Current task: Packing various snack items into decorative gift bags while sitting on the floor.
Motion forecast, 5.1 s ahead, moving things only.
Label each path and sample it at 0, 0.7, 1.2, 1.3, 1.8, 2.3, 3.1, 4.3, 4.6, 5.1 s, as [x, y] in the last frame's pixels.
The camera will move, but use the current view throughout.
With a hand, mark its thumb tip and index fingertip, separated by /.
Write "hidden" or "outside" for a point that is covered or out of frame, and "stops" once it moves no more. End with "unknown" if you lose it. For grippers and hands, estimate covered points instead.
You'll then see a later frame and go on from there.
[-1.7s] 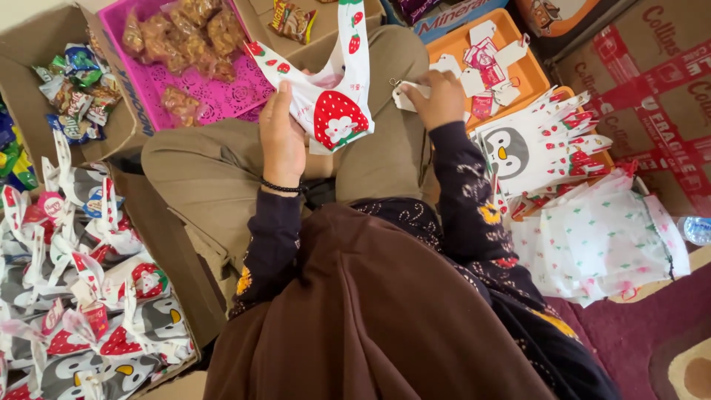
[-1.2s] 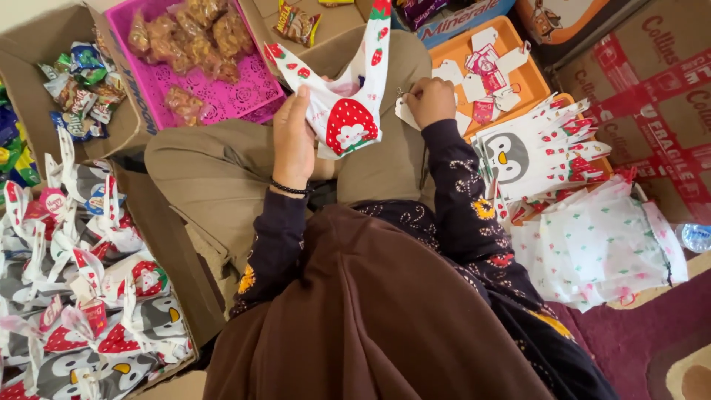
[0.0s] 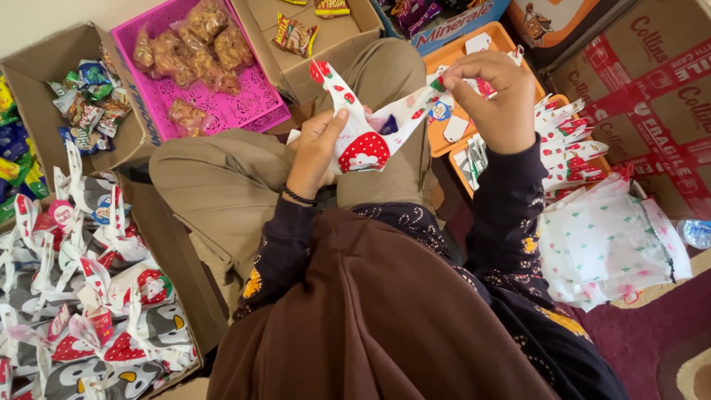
white strawberry-print gift bag: [364, 140] [414, 126] [404, 132] [402, 133] [400, 127] [419, 127] [378, 146] [374, 121] [362, 112] [161, 178]
left hand: [344, 115]/[362, 114] [424, 119]/[428, 85] [367, 125]/[370, 74] [376, 117]/[381, 80] [381, 90]/[392, 84] [405, 111]/[421, 106] [377, 101]/[391, 98] [300, 88]/[309, 74] [345, 114]/[280, 47] [201, 172]/[139, 162]
right hand: [449, 86]/[450, 82] [448, 94]/[449, 75] [462, 99]/[460, 78] [460, 101]/[456, 79] [442, 111]/[481, 57] [457, 95]/[474, 77] [418, 127]/[393, 114] [483, 100]/[470, 100] [387, 144]/[407, 112] [374, 135]/[391, 104]

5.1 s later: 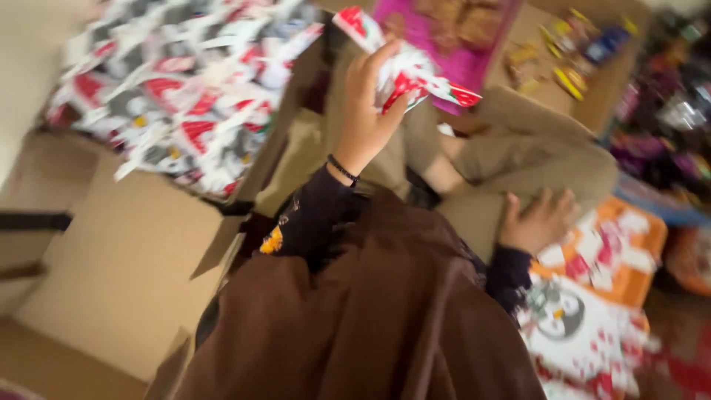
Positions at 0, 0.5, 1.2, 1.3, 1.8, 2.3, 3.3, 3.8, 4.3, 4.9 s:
white strawberry-print gift bag: [407, 78] [254, 125] [244, 102] [245, 105] [263, 151] stops
white penguin-print gift bag: [564, 317] [564, 317] [564, 317] [564, 317] [564, 317] [564, 317] [564, 317] [590, 338] [699, 324] [648, 278]
left hand: [407, 96]/[394, 47] [247, 117]/[225, 94] [251, 121]/[236, 103] [264, 124]/[245, 110] [303, 123]/[262, 101] [399, 108]/[399, 88] [385, 102]/[372, 94] [388, 96]/[377, 87] [491, 140]/[501, 126] [578, 231]/[590, 228]
right hand: [515, 192]/[553, 186] [518, 194]/[549, 185] [517, 200]/[547, 192] [518, 198]/[548, 190] [518, 195]/[549, 187] [533, 214]/[554, 203] [568, 337]/[596, 353] [569, 334]/[569, 333] [678, 327]/[698, 333] [659, 267]/outside

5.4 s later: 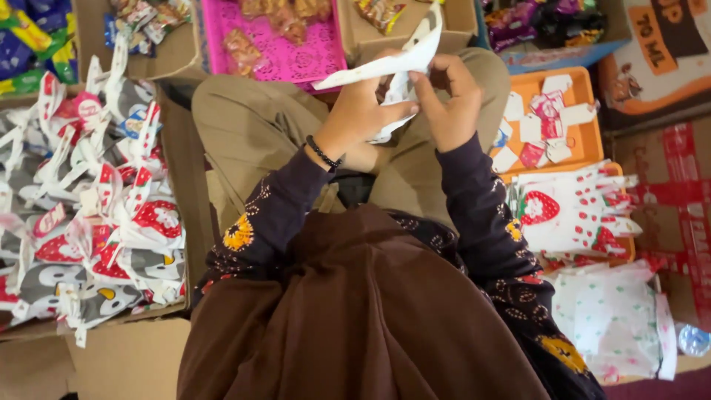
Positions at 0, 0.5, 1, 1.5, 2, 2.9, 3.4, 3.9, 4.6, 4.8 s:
white penguin-print gift bag: [393, 91] [320, 65] [264, 36] [125, 33] [84, 3] outside outside outside outside outside
clear packet of brown crackers: [240, 48] [240, 48] [240, 48] [240, 48] [265, 35] outside outside outside outside outside
left hand: [410, 108]/[402, 85] [330, 72]/[328, 47] [244, 53]/[252, 24] [126, 50]/[102, 25] [129, 57]/outside outside [302, 6]/outside [306, 22]/outside [263, 29]/outside [241, 33]/outside
right hand: [414, 80]/[424, 66] [358, 73]/[345, 24] [306, 4]/[299, 10] [264, 45]/[255, 28] [273, 56]/[270, 48] outside outside outside [282, 11]/outside outside

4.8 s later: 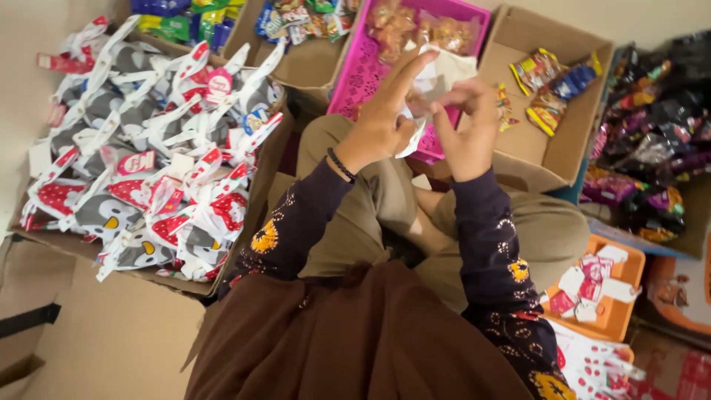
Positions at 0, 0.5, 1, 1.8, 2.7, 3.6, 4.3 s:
white penguin-print gift bag: [429, 89] [407, 83] [420, 60] [430, 56] [455, 79] [378, 86] [333, 44]
clear packet of brown crackers: [420, 103] [414, 71] [410, 48] [420, 40] hidden hidden hidden
small green, white and red snack packet: hidden hidden [298, 13] [299, 23] [411, 106] [354, 112] [313, 59]
left hand: [403, 123]/[432, 56] [377, 99]/[397, 74] [312, 28]/[285, 5] [296, 15]/[288, 12] [399, 112]/[392, 106] [375, 148]/[353, 93] [324, 87]/[308, 61]
right hand: [438, 109]/[456, 84] [434, 53]/[421, 68] [465, 33]/[454, 42] [477, 26]/[468, 31] [482, 59]/[462, 73] [400, 59]/[386, 67] [366, 8]/[355, 16]

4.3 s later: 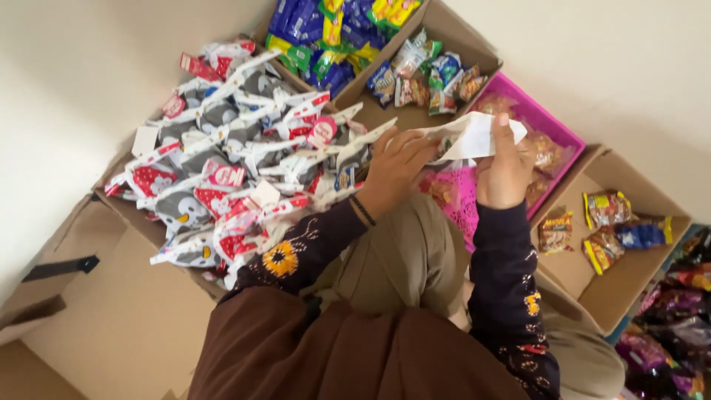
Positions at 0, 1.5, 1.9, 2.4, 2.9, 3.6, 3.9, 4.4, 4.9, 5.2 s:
white penguin-print gift bag: [464, 138] [528, 155] [599, 280] [626, 386] outside outside outside outside outside outside
small green, white and red snack packet: [443, 146] [517, 161] [555, 288] hidden hidden outside outside outside outside outside
blue snack packet: hidden [461, 105] [568, 287] [603, 362] hidden hidden hidden hidden hidden hidden
left hand: [441, 171]/[438, 146] [452, 138]/[459, 109] [529, 295]/[581, 280] [591, 369]/[622, 336] outside [533, 378]/[539, 350] [553, 363]/[574, 321] outside outside [605, 393]/outside
right hand: [512, 122]/[496, 123] [612, 144]/[595, 144] [675, 286]/[644, 274] [680, 392]/[658, 390] outside outside outside outside outside outside

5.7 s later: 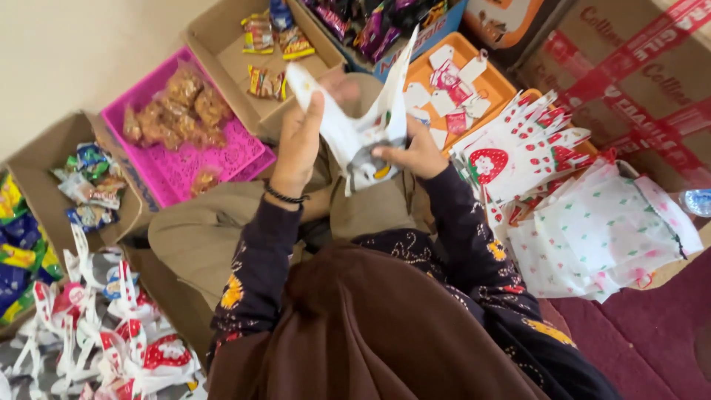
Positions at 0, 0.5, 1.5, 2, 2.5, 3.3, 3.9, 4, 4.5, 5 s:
white penguin-print gift bag: [364, 144] [361, 120] [343, 129] [322, 135] [315, 143] [331, 148] [346, 147] [348, 143] [356, 130] [348, 144]
small green, white and red snack packet: [375, 124] [374, 105] hidden hidden hidden hidden hidden hidden hidden hidden
white and pink gift tag: hidden hidden [442, 101] [435, 111] [401, 85] [414, 82] [403, 82] stops
left hand: [326, 98]/[342, 81] [358, 138]/[353, 121] [342, 134]/[335, 131] [318, 139]/[311, 130] [304, 152]/[303, 140] [324, 167]/[317, 146] [345, 162]/[342, 136] [352, 156]/[348, 122] [364, 103]/[360, 99] [358, 128]/[352, 108]
right hand: [376, 159]/[381, 130] [423, 101]/[409, 71] [435, 125]/[446, 121] [431, 125]/[450, 106] [418, 79]/[422, 56] [402, 91]/[396, 37] [390, 90]/[379, 35] [387, 91]/[380, 35] [391, 93]/[404, 18] [389, 89]/[403, 21]

